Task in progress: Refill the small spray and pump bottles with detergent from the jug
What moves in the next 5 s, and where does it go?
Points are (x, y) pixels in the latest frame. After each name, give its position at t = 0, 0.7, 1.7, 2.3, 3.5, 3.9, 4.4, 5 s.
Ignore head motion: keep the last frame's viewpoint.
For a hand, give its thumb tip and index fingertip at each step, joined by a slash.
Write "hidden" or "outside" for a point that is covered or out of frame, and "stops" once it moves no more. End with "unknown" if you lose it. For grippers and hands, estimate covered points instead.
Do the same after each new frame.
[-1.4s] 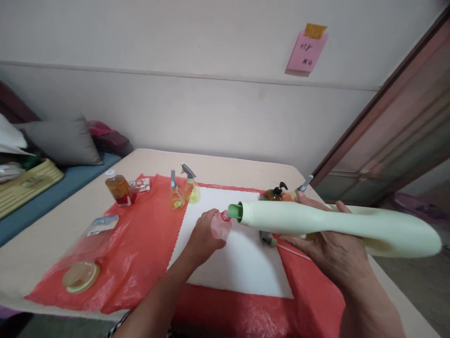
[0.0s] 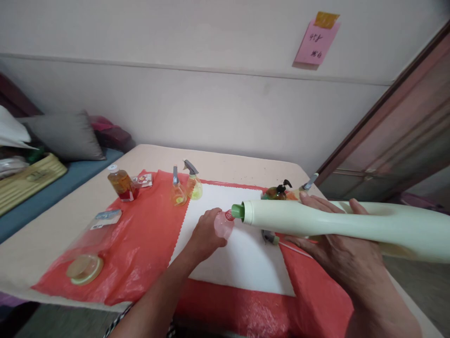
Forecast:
pale green detergent jug: (352, 225) (352, 225) (361, 226) (360, 226) (360, 228) (362, 228) stops

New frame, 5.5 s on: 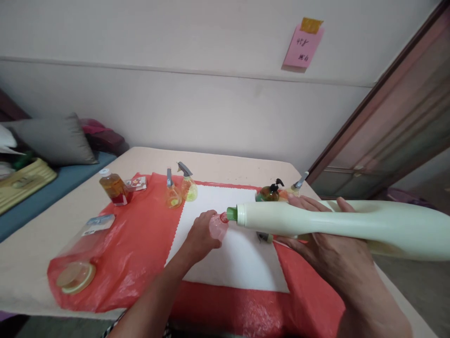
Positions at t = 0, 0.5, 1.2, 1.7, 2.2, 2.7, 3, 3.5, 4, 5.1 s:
pale green detergent jug: (346, 225) (346, 225) (345, 225) (345, 225) (344, 226) (331, 224) (258, 208) (226, 195) (229, 194) (229, 194)
pink spray bottle: (218, 227) (218, 227) (218, 226) (218, 227) (218, 227) (215, 224) (202, 213) (197, 211) (215, 224) (237, 240)
gray spray head with pink collar: (264, 237) (264, 237) (264, 237) (264, 237) (264, 237) (264, 237) (264, 237) (264, 237) (262, 231) (271, 205)
left hand: (217, 243)/(218, 217) (217, 243)/(218, 216) (217, 243)/(218, 218) (217, 244)/(218, 218) (216, 245)/(217, 218) (216, 240)/(215, 214) (208, 220)/(201, 198) (203, 215)/(193, 195) (224, 234)/(215, 208) (238, 259)/(234, 221)
right hand: (280, 228)/(285, 197) (281, 227)/(284, 197) (282, 228)/(286, 197) (281, 229)/(285, 197) (280, 228)/(283, 198) (274, 226)/(283, 194) (255, 209)/(266, 193) (232, 201)/(230, 196) (262, 231)/(266, 234) (258, 220)/(259, 210)

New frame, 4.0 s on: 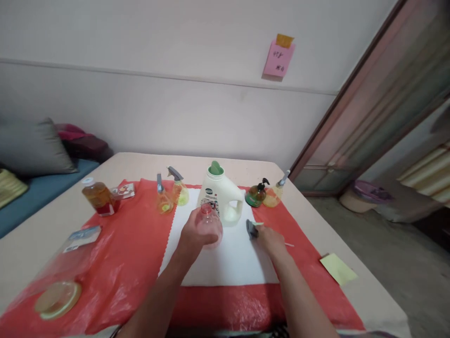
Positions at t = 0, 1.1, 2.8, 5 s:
pink spray bottle: (209, 226) (232, 239) (245, 234) (266, 213)
gray spray head with pink collar: (253, 229) (259, 203) (294, 201) (281, 196)
left hand: (218, 234)/(209, 210) (232, 257)/(227, 222) (236, 238)/(218, 218) (210, 223)/(204, 212)
right hand: (253, 229)/(257, 231) (249, 218)/(249, 209) (264, 209)/(249, 203) (270, 205)/(279, 201)

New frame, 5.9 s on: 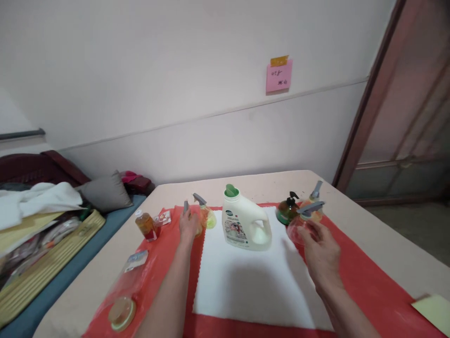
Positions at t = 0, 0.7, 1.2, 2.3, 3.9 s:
yellow spray bottle: hidden (241, 280) (261, 263) (220, 239) (236, 248)
gray spray head with yellow collar: hidden (235, 227) (281, 231) (286, 245) (263, 257)
right hand: (299, 225)/(304, 220) (237, 293)/(232, 240) (265, 237)/(258, 230) (282, 253)/(290, 255) unknown

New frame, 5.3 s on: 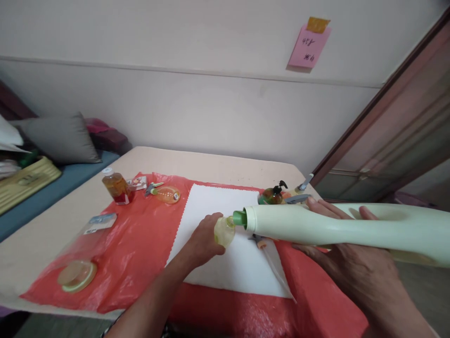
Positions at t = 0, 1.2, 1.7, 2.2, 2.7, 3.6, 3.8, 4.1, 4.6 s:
right hand: (299, 237)/(305, 202) (300, 236)/(304, 203) (300, 237)/(302, 207) (300, 235)/(302, 205) (298, 236)/(301, 206) (296, 236)/(297, 207) stops

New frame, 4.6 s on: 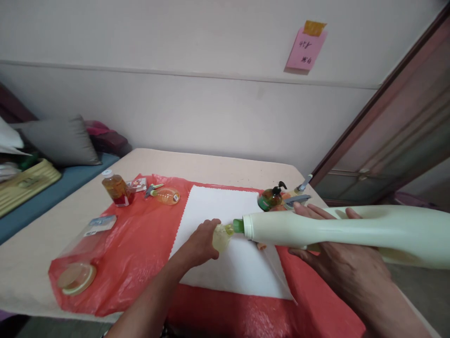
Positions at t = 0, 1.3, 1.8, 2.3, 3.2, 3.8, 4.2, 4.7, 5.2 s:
pale green detergent jug: (350, 232) (350, 233) (350, 233) (351, 236) (235, 200) stops
yellow spray bottle: (221, 238) (221, 238) (221, 238) (222, 234) (199, 211) (208, 218) (222, 228) (233, 240) (235, 238)
gray spray head with yellow collar: (259, 246) (259, 246) (259, 246) (259, 246) (257, 239) (257, 237) (298, 199) (333, 205) (279, 209)
left hand: (215, 256)/(221, 225) (215, 257)/(223, 228) (215, 256)/(223, 229) (219, 253)/(225, 223) (206, 218)/(196, 198) (216, 227)/(207, 203) (225, 248)/(224, 214) (227, 260)/(232, 224) (230, 259)/(235, 223)
right hand: (292, 237)/(294, 209) (294, 238)/(294, 209) (293, 237)/(293, 209) (295, 242)/(301, 207) (240, 204)/(240, 193) (257, 244)/(263, 243) (284, 212)/(283, 214) (305, 213)/(307, 210) (262, 220)/(264, 210)

